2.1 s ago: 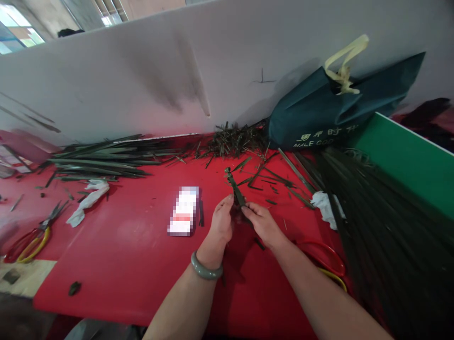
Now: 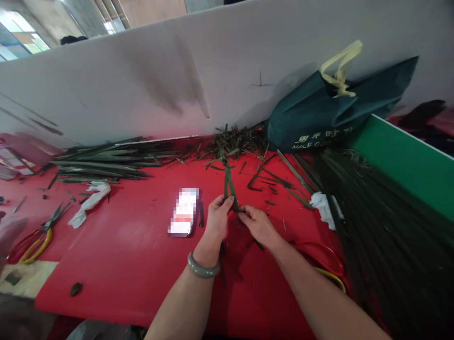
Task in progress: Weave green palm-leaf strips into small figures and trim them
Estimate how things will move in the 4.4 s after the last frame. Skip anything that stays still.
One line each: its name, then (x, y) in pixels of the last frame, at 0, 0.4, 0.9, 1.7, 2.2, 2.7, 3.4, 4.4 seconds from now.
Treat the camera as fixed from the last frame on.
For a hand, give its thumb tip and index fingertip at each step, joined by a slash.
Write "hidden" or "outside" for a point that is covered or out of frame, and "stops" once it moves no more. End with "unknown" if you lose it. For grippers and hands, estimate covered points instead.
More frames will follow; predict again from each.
woven green palm-leaf figure: (230, 181) (227, 181) (226, 180) (227, 178) (228, 178) (228, 180) (228, 187) (239, 193)
left hand: (233, 198)/(234, 198) (232, 197)/(233, 198) (234, 198)/(235, 199) (234, 198)/(235, 199) (235, 199)/(237, 199) (235, 199)/(238, 200) (241, 201)/(243, 202) (240, 200)/(244, 202)
right hand: (238, 214)/(234, 215) (240, 215)/(233, 212) (243, 213)/(235, 211) (242, 212)/(234, 210) (242, 211)/(236, 210) (246, 209)/(239, 207) (249, 205)/(240, 203) (249, 209)/(240, 209)

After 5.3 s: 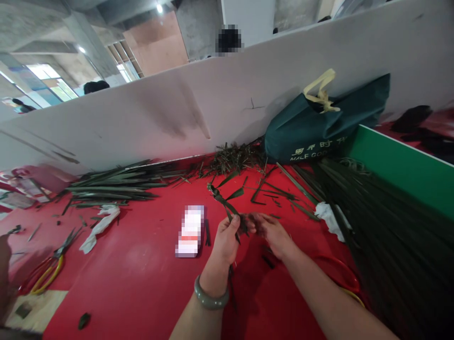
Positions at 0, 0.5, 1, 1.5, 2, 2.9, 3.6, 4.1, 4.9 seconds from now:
woven green palm-leaf figure: (228, 206) (227, 218) (230, 213) (224, 214) (226, 213) (226, 213) (234, 212) (235, 212) (238, 209)
left hand: (240, 216)/(247, 218) (240, 217)/(243, 211) (222, 207)/(228, 206) (219, 207)/(226, 204) (223, 210)/(224, 203) (225, 212)/(223, 209) (235, 215)/(235, 211) (236, 217)/(236, 212) (247, 221)/(249, 219)

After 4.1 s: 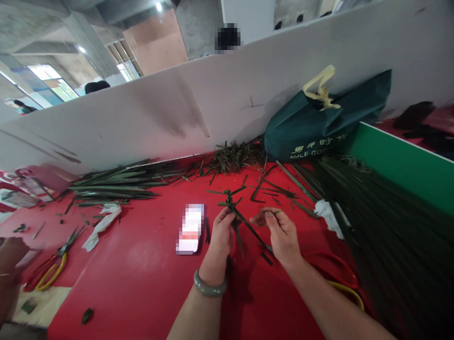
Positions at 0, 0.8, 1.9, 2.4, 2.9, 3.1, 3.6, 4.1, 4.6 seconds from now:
woven green palm-leaf figure: (234, 210) (238, 207) (259, 305) outside outside outside outside (259, 275) (245, 277)
left hand: (236, 214)/(236, 210) (247, 218)/(248, 216) outside/(286, 331) outside unknown
right hand: (268, 213)/(263, 212) (283, 200)/(280, 202) outside outside outside outside outside (284, 289)/(271, 282) (261, 302)/(254, 295)

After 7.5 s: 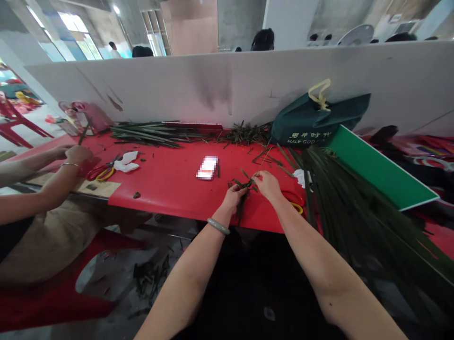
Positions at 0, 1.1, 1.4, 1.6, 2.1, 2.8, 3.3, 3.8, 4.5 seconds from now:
woven green palm-leaf figure: (243, 188) (244, 187) (245, 186) (244, 185) (245, 185) (243, 185) (240, 179) (256, 170) (253, 172)
left hand: (249, 189)/(247, 187) (248, 188)/(246, 186) (247, 188)/(247, 184) (247, 188)/(247, 183) (246, 188)/(246, 184) (243, 185)/(244, 185) (241, 182)/(240, 180) (267, 216)/(268, 212) unknown
right hand: (253, 177)/(253, 178) (256, 175)/(253, 175) (252, 179)/(249, 178) (253, 179)/(251, 178) (255, 183)/(252, 182) (245, 202)/(241, 200) (244, 203)/(242, 201) (252, 195)/(252, 192) (251, 196)/(250, 194)

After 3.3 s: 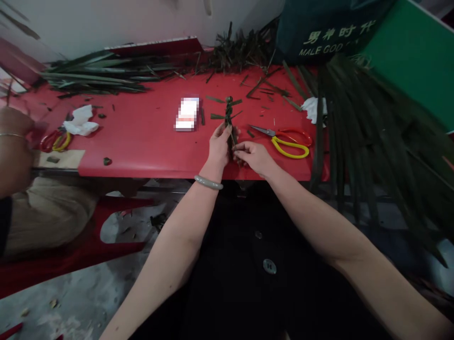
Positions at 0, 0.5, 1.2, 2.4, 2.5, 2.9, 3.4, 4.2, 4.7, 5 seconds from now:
woven green palm-leaf figure: (229, 121) (251, 103) (247, 107) (246, 93) (249, 85) (252, 93) (252, 94) (243, 95) (226, 96) (240, 87)
left hand: (231, 125)/(230, 123) (264, 167)/(266, 160) unknown
right hand: (236, 152)/(234, 150) (247, 140)/(246, 137) (245, 143)/(244, 140) (248, 133)/(246, 131) (249, 125)/(247, 123) (245, 129)/(244, 127) (240, 139)/(236, 136) (238, 144)/(233, 138) (240, 143)/(236, 140) (238, 141)/(237, 141)

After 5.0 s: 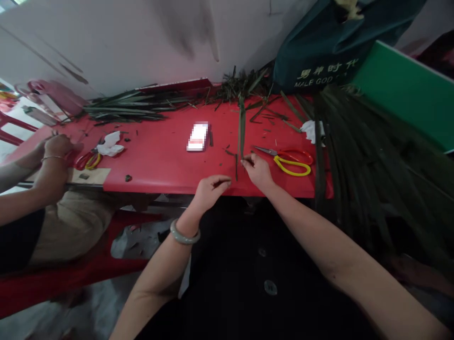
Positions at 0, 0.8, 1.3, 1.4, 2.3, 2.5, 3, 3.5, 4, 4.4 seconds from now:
woven green palm-leaf figure: (243, 118) (239, 126) (238, 127) (238, 119) (230, 94) (231, 91) (245, 106) (241, 112) stops
left hand: (231, 186)/(233, 181) (223, 205)/(227, 201) unknown
right hand: (243, 162)/(242, 162) (242, 163)/(242, 165) (241, 161)/(241, 162) (241, 159)/(240, 160) (242, 136)/(239, 139) (255, 126)/(254, 126) (240, 123)/(237, 126) (243, 123)/(241, 132) (241, 122)/(238, 129) (242, 119)/(238, 125)

